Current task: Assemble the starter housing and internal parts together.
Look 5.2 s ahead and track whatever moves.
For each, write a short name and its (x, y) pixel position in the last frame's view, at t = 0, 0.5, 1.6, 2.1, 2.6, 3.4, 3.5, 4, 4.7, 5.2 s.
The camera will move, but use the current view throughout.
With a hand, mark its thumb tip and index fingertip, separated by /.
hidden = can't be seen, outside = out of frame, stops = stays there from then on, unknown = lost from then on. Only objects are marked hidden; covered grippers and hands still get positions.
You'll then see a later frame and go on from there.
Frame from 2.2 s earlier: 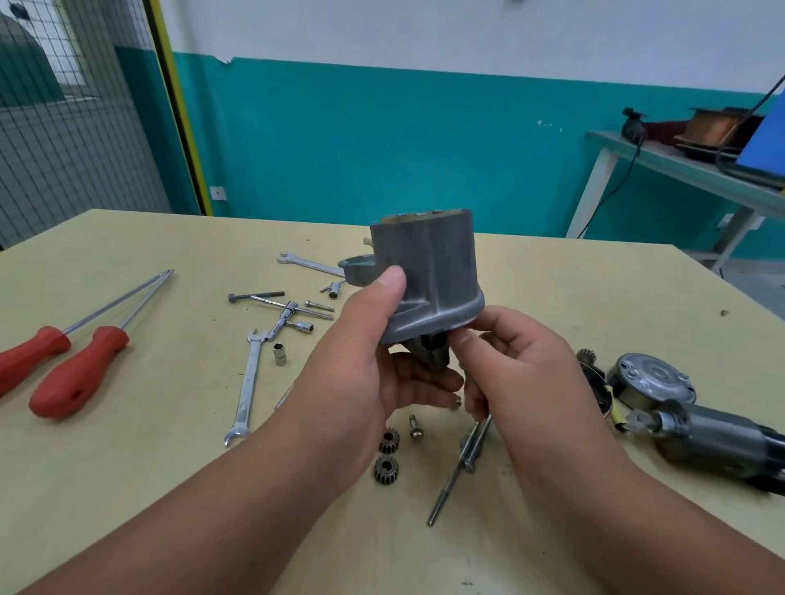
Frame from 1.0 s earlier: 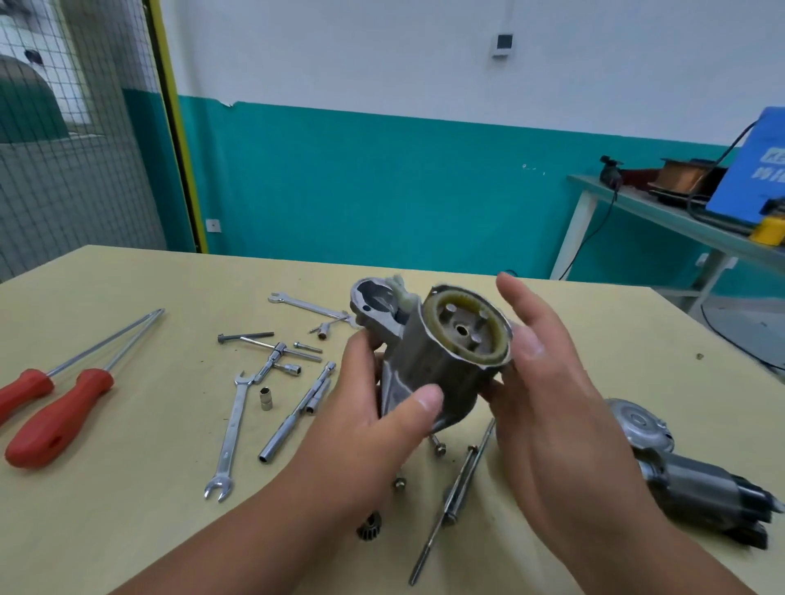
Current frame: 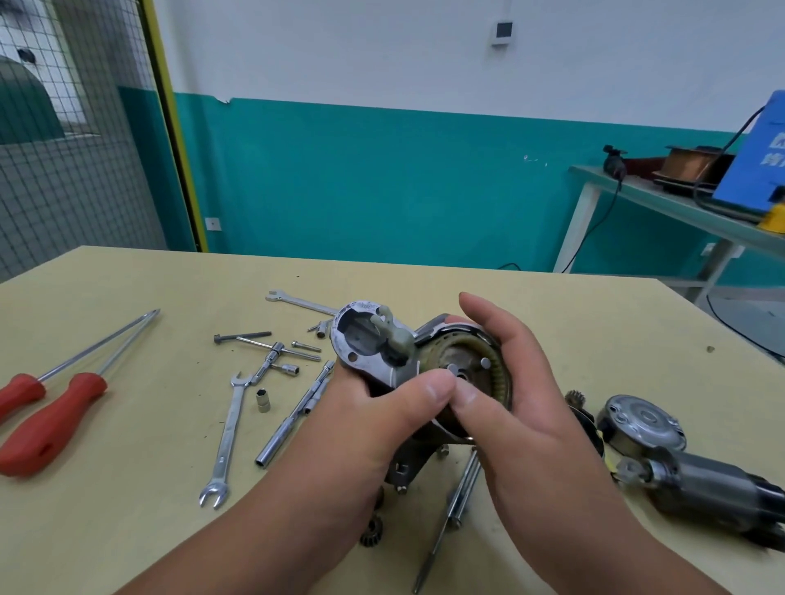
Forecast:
grey cast metal starter housing: (429, 380) (429, 392) (421, 381) (427, 389) (456, 380) (399, 380) (388, 368) (366, 357) (393, 368) (394, 377)
left hand: (449, 393)/(452, 344) (476, 426)/(446, 353) (380, 329)/(425, 341) (371, 340)/(395, 344) (431, 398)/(407, 303) (361, 322)/(415, 339) (349, 327)/(420, 342) (333, 333)/(390, 331) (329, 310)/(358, 305) (327, 329)/(352, 319)
right hand: (454, 400)/(459, 304) (467, 399)/(415, 339) (398, 448)/(444, 309) (416, 446)/(439, 329) (501, 350)/(468, 300) (478, 360)/(459, 305) (475, 376)/(455, 331) (416, 399)/(402, 388) (399, 425)/(387, 393) (472, 393)/(427, 362)

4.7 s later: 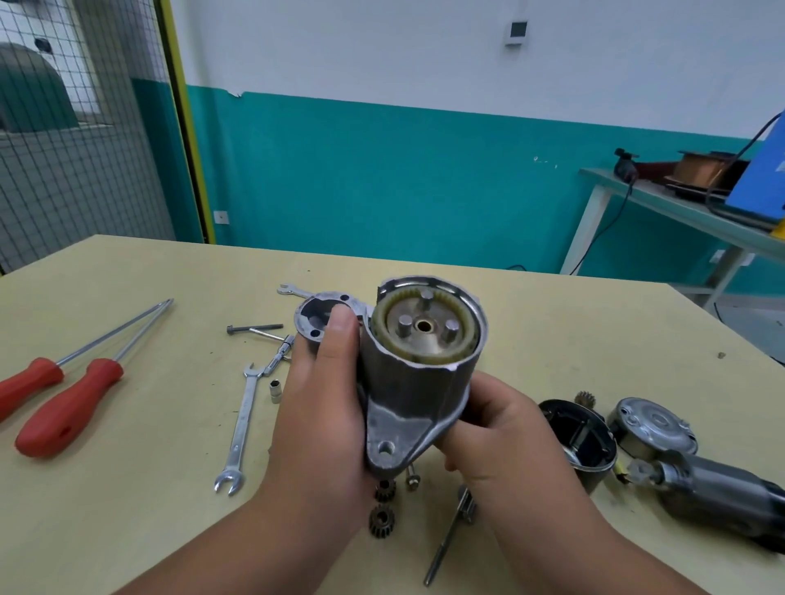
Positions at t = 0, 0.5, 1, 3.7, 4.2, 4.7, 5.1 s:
grey cast metal starter housing: (411, 362) (413, 370) (415, 374) (375, 332) (353, 340) (340, 332) (348, 338)
left hand: (351, 302)/(376, 299) (349, 321)/(372, 312) (359, 314)/(377, 315) (329, 296)/(403, 312) (315, 319)/(376, 317) (299, 320)/(360, 314) (309, 322)/(372, 324)
right hand: (417, 418)/(405, 386) (493, 387)/(449, 356) (518, 355)/(481, 320) (560, 300)/(546, 237) (586, 411)/(595, 414) (623, 374)/(614, 348) (484, 507)/(476, 483)

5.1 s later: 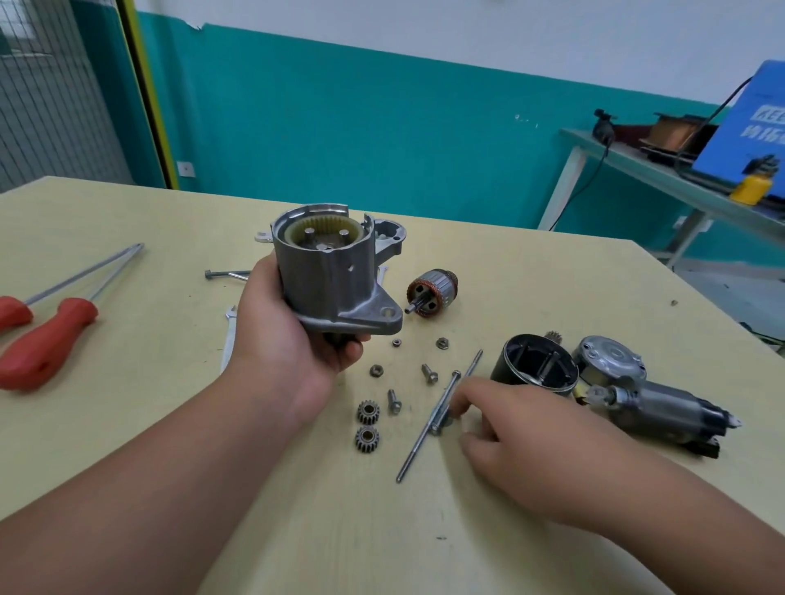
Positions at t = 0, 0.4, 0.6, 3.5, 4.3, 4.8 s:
grey cast metal starter housing: (334, 272) (338, 274) (338, 274) (388, 316) (378, 309) (383, 309)
small black rubber block: hidden hidden hidden (538, 318) (502, 305) (489, 315)
long steel through bolt: (427, 427) (391, 410) (399, 425) stops
long steel through bolt: (461, 388) (435, 377) stops
left hand: (294, 257)/(357, 258) (293, 257)/(358, 261) (294, 258)/(357, 260) (380, 289)/(420, 307) (366, 282)/(402, 296) (360, 275)/(399, 297)
right hand: (460, 425)/(453, 407) (432, 405)/(435, 398) (436, 408)/(442, 409) (526, 305)/(523, 293) (502, 316)/(491, 286) (478, 327)/(471, 301)

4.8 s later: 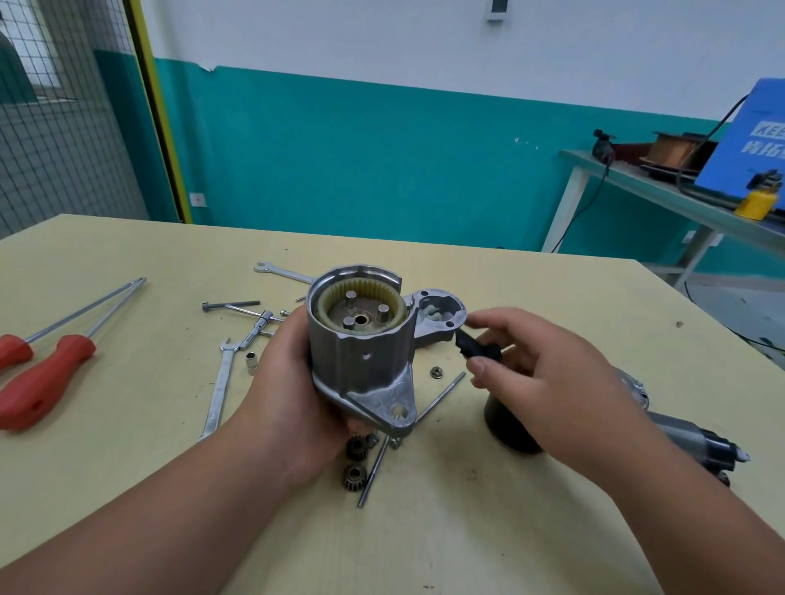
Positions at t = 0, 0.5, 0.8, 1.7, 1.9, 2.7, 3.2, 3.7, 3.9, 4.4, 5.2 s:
grey cast metal starter housing: (368, 343) (397, 368) (402, 374) (405, 375) (406, 374) (406, 374) (405, 377) (405, 376) (404, 375) (413, 386) (414, 388)
small black rubber block: (476, 347) (499, 320) (492, 320) (482, 330) (485, 330) (480, 331) (477, 343) (476, 339) (479, 335) (483, 357) (479, 359)
left hand: (345, 309)/(383, 331) (362, 311)/(387, 332) (366, 315)/(396, 331) (374, 320)/(396, 334) (375, 319)/(396, 330) (375, 317)/(394, 333) (376, 313)/(393, 347) (373, 309)/(398, 336) (373, 311)/(399, 326) (373, 314)/(414, 336) (380, 313)/(410, 341)
right hand: (466, 359)/(456, 334) (495, 350)/(497, 313) (492, 347)/(491, 313) (479, 351)/(483, 303) (480, 353)/(485, 307) (481, 350)/(478, 306) (478, 362)/(478, 317) (482, 359)/(472, 311) (506, 323)/(469, 294) (484, 351)/(440, 318) (479, 355)/(445, 308)

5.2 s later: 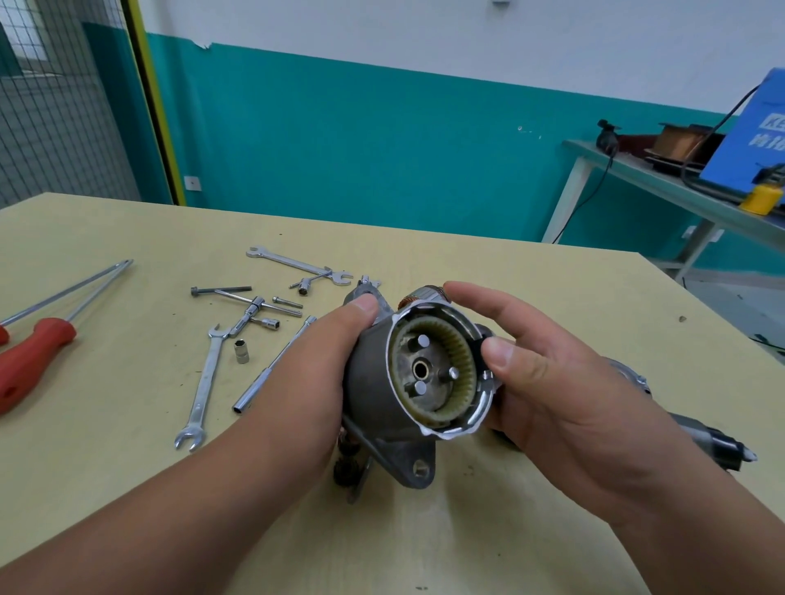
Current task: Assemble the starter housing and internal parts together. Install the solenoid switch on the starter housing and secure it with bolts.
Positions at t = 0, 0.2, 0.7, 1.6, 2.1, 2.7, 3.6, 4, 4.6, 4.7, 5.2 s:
grey cast metal starter housing: (411, 380) (396, 353) (328, 307) (358, 332) (290, 274) (317, 299) (311, 303) (321, 310) (335, 321) (349, 327) (368, 346)
small black rubber block: (481, 351) (463, 306) (364, 240) (402, 268) (315, 209) (356, 239) (342, 244) (356, 253) (377, 266) (397, 274) (421, 280)
cylindrical solenoid switch: (709, 444) (709, 444) (709, 444) (709, 444) (709, 444) (709, 444) (709, 444) (781, 422) hidden hidden (380, 207)
left hand: (375, 300)/(407, 331) (358, 294)/(410, 303) (294, 285)/(344, 285) (331, 297)/(383, 312) (246, 260)/(304, 253) (267, 265)/(323, 269) (277, 280)/(323, 274) unknown
right hand: (480, 347)/(445, 297) (534, 294)/(490, 268) (483, 367)/(485, 312) (457, 370)/(470, 268) (369, 446)/(360, 423) (337, 490)/(335, 458) (589, 315)/(591, 296) unknown

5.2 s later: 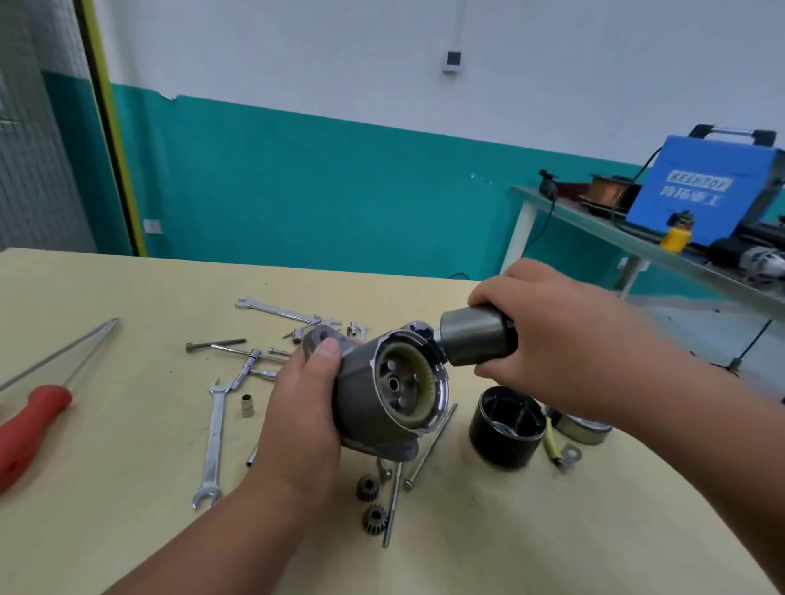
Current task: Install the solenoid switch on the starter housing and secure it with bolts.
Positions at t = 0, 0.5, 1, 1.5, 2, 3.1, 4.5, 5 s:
grey cast metal starter housing: (380, 395) (383, 395) (368, 387) (351, 405) (319, 409) (253, 459) (332, 426) (333, 432)
small black rubber block: (423, 334) (414, 328) (404, 323) hidden hidden hidden hidden hidden
cylindrical solenoid switch: (476, 335) (453, 328) (447, 287) (437, 310) (399, 339) (313, 356) (314, 335) (315, 340)
small steel planet gear: (368, 488) (368, 488) (368, 488) (368, 488) (368, 488) (368, 488) (411, 444) hidden
left hand: (329, 343)/(366, 347) (328, 341)/(370, 348) (357, 355)/(393, 351) (330, 322)/(354, 318) (305, 336)/(325, 336) (312, 386)/(320, 309) (328, 338)/(297, 311) (330, 336)/(305, 318)
right hand: (470, 369)/(469, 320) (456, 364)/(433, 302) (407, 331)/(407, 299) (383, 342)/(397, 317) (369, 354)/(373, 328) (426, 311)/(394, 307) (409, 410)/(404, 396) (382, 414)/(385, 412)

